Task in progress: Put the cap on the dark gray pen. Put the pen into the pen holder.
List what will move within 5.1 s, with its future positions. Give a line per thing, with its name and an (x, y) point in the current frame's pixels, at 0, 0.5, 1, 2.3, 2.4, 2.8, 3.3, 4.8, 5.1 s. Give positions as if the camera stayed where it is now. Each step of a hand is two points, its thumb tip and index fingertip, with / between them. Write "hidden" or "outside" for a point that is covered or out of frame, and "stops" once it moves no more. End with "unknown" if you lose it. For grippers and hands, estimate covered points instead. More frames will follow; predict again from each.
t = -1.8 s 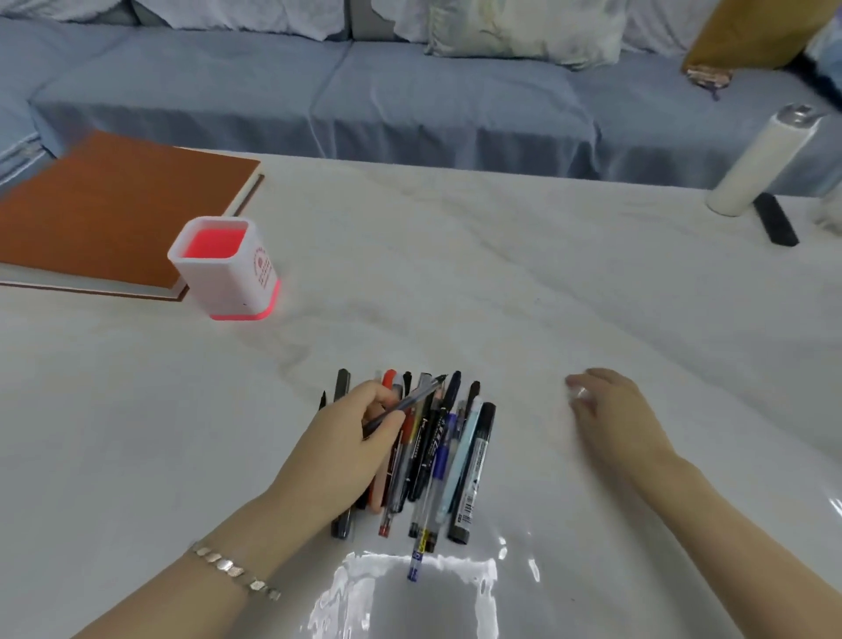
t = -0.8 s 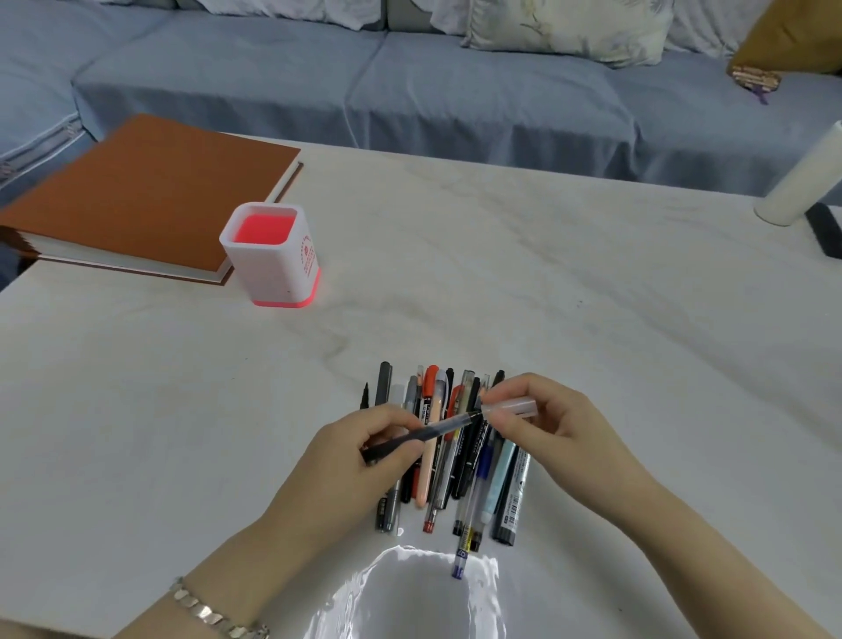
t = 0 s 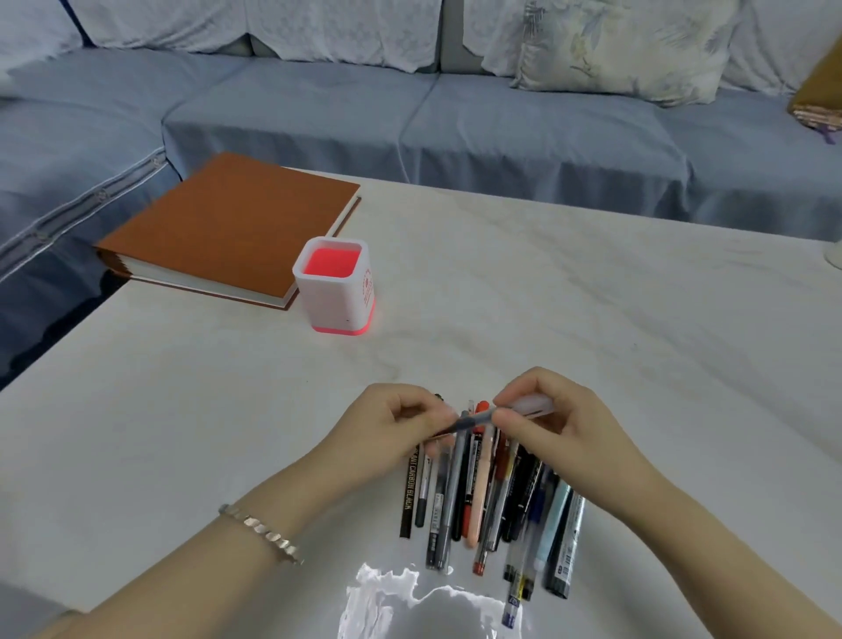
white and pink pen holder: (335, 286) (330, 288) (403, 356) (384, 376) (381, 371) (427, 377) (477, 332) (486, 332) (486, 332)
dark gray pen: (476, 420) (519, 446) (510, 504) stops
translucent pen cap: (526, 407) (551, 395) hidden hidden hidden hidden hidden hidden hidden
black pen cap: hidden hidden (371, 362) hidden hidden hidden (375, 392) (421, 442) (444, 451)
black brush pen with gold lettering: (409, 487) (409, 487) (409, 487) (409, 487) (409, 487) (409, 487) (409, 487) (516, 461) (537, 471)
left hand: (451, 409)/(463, 424) (344, 314)/(339, 307) (411, 404)/(409, 396) (407, 379)/(388, 299) (401, 373)/(380, 293) (401, 397)/(387, 292) (375, 388)/(381, 376) (431, 444)/(438, 433) (451, 456)/(462, 440)
right hand: (486, 409)/(488, 410) (539, 376)/(524, 408) (476, 440)/(511, 349) (533, 434)/(516, 405) (530, 433)/(512, 406) (463, 424)/(514, 319) (469, 350)/(489, 269) (489, 459)/(483, 433) (512, 478)/(496, 454)

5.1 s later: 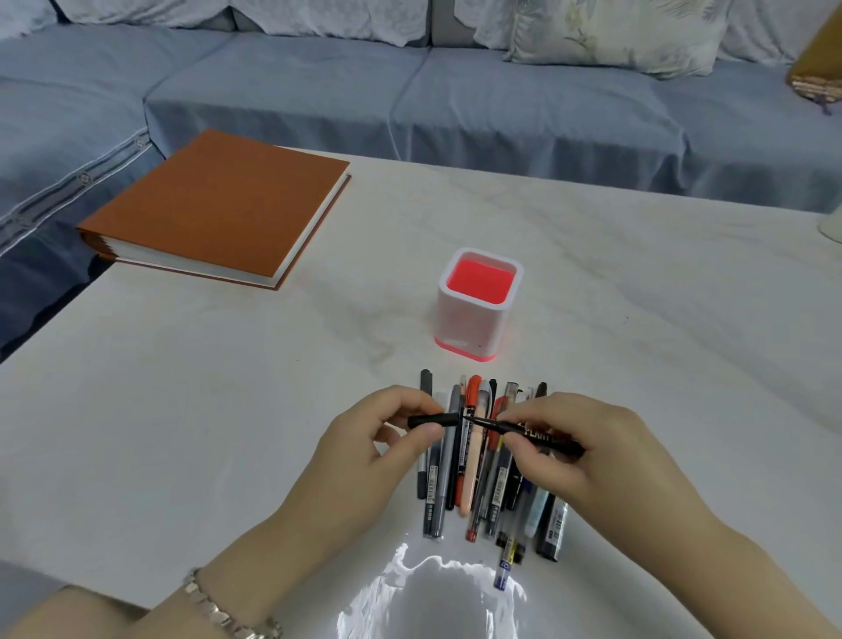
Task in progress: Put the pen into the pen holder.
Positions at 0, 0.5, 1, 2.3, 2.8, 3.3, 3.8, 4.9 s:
white and pink pen holder: (476, 304) (476, 304) (476, 304) (366, 377) (390, 378) stops
black pen cap: (434, 420) (456, 425) (486, 411) hidden hidden hidden hidden hidden
black brush pen with gold lettering: (526, 435) (538, 436) (538, 423) (424, 377) stops
thick black marker and light blue pen: (547, 519) (547, 519) (547, 519) (547, 519) (574, 495) (470, 282) (406, 352) (406, 352)
slim black marker and clear pen: hidden hidden hidden (545, 469) (545, 469) (545, 469) (545, 469) (537, 277)
left hand: (441, 425)/(452, 409) (462, 428)/(478, 420) (505, 417)/(523, 422) (351, 396)/(361, 382) (393, 395)/(393, 378) (422, 411)/(380, 311) (429, 393)/(374, 308) (432, 400)/(369, 304)
right hand: (503, 445)/(486, 423) (506, 445)/(492, 429) (525, 425)/(498, 417) (544, 434)/(589, 424) (548, 434)/(583, 451) (488, 246)/(498, 253) (525, 369)/(560, 355) (543, 235)/(540, 233)

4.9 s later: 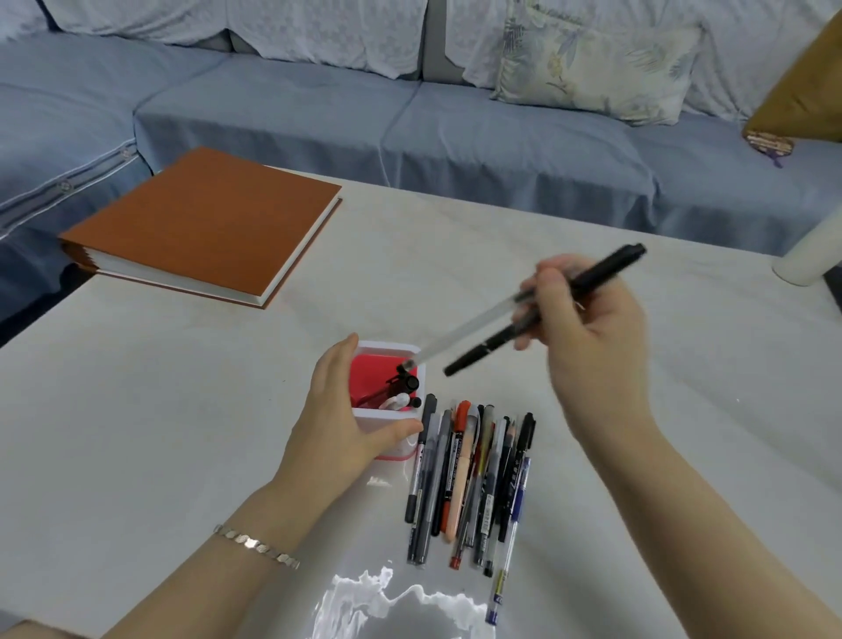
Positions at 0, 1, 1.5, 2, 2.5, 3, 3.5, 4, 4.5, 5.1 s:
white and pink pen holder: (385, 401) (387, 403) (389, 404) (376, 404) (376, 404) (376, 404) (383, 406) (378, 404) (368, 407) (570, 421)
slim black marker and clear pen: (526, 312) (379, 357) (379, 357) (379, 357) (379, 357) (379, 357) (379, 357) (379, 357) (379, 357) hidden
clear pen with blue cap: (509, 538) (509, 538) (504, 489) (403, 339) (309, 307) (596, 375) stops
slim black marker: (517, 474) (506, 474) (567, 444) (496, 287) (472, 298) (411, 387) (411, 387) (411, 387) hidden hidden
white-lettered black marker and clear pen: hidden hidden (491, 499) (491, 499) (491, 499) (491, 499) (496, 495) (523, 399) (395, 365) (641, 424)
left hand: (420, 424)/(361, 328) (419, 420)/(365, 330) (421, 421)/(369, 331) (353, 317)/(362, 279) (308, 273)/(324, 251) (374, 390)/(341, 316) (410, 418)/(359, 323) (412, 421)/(364, 329) (402, 427)/(378, 334) (479, 401)/(447, 350)
right hand: (531, 272)/(530, 272) (499, 457)/(521, 464) (530, 408)/(536, 424) (451, 254)/(448, 246) (488, 263)/(480, 227) (463, 382)/(454, 357) (479, 446)/(495, 452) (520, 351)/(526, 370) (375, 357)/(373, 328) (557, 463)/(585, 382)

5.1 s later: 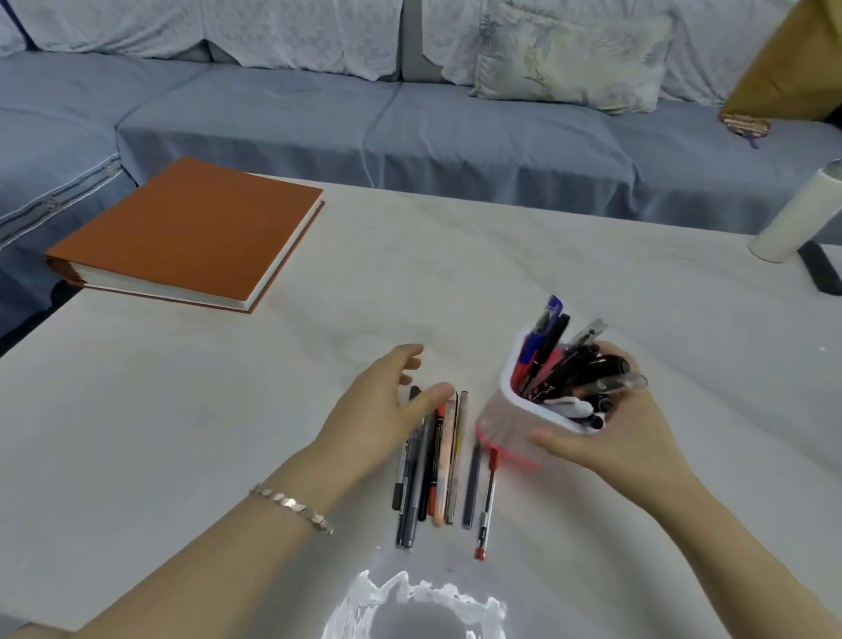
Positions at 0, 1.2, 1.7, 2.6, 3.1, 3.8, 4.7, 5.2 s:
white and pink pen holder: (542, 402) (580, 445) (585, 448) (584, 444) (587, 444) (586, 453) (579, 446) (587, 453)
pair of gray pens: (412, 481) (542, 362) (568, 382) (559, 410) (559, 410) (559, 410) (559, 410) hidden
gray-capped pen and white pen: (401, 468) (401, 468) (401, 468) (418, 412) (526, 305) (595, 414) (574, 419) hidden
red-capped marker and black pen: (432, 464) (432, 464) (432, 464) (432, 464) (432, 464) (432, 464) (423, 400) (586, 362)
left hand: (455, 388)/(425, 341) (533, 309)/(558, 295) (575, 375)/(593, 311) (414, 437)/(403, 429) (535, 314)/(554, 267) (590, 402)/(608, 371) (428, 392)/(424, 403) (596, 373)/(609, 369)
right hand: (531, 443)/(557, 364) (563, 467)/(605, 387) (565, 464)/(592, 413) (572, 459)/(587, 424) (568, 459)/(597, 415) (567, 468)/(603, 403) (567, 464)/(613, 414) (567, 464)/(615, 411)

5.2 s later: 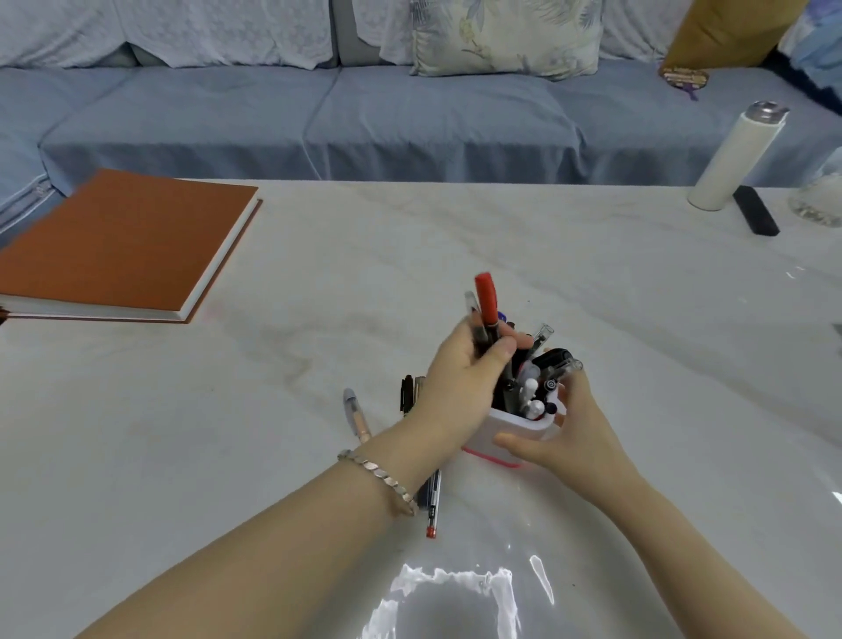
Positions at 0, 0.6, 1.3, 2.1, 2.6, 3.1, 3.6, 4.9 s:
dark gray pen: (424, 457) (424, 457) (424, 457) (424, 457) (424, 457) (424, 457) (416, 404) hidden
red-capped marker and black pen: (491, 329) (503, 361) stops
peach pen and black marker: (382, 419) (382, 419) (411, 436) (462, 321) (458, 354) (477, 377) (477, 377) hidden
red gel pen and clear yellow pen: (433, 498) (433, 498) (433, 498) (433, 498) (433, 498) (433, 498) (418, 402) (497, 349)
left hand: (512, 339)/(521, 334) (487, 356)/(489, 305) (418, 417)/(410, 420) (495, 319)/(478, 238) (481, 350)/(494, 309) (461, 329)/(476, 301) (405, 428)/(397, 417) (499, 336)/(523, 298)
right hand: (499, 432)/(534, 374) (497, 435)/(532, 383) (500, 435)/(535, 378) (498, 437)/(531, 376) (497, 438)/(530, 375) (497, 438)/(536, 386) (496, 438)/(531, 384) (519, 426)/(542, 366)

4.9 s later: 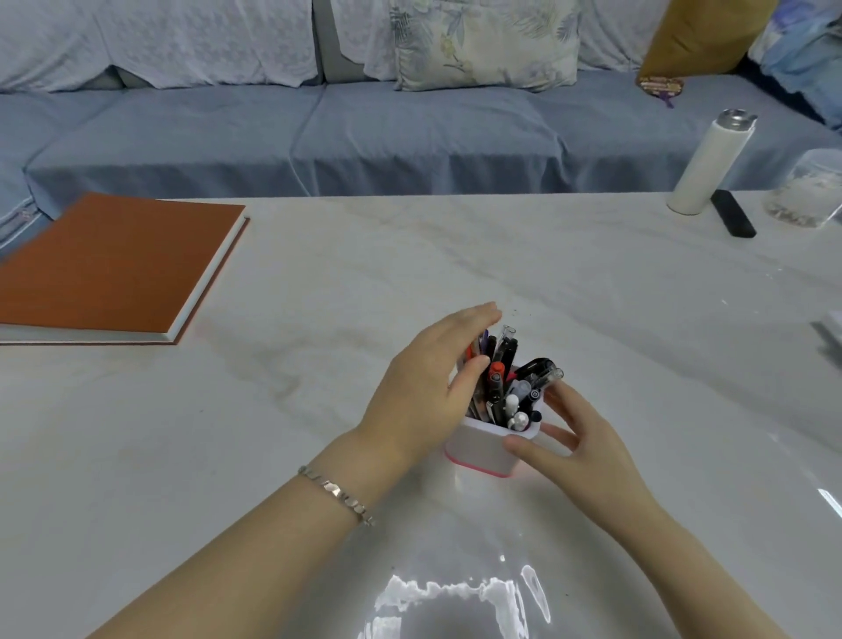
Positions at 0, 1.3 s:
white and pink pen holder: (492, 426) (211, 339)
left hand: (481, 349)/(503, 311) (194, 360)/(200, 298)
right hand: (505, 436)/(524, 377) (341, 388)/(343, 375)

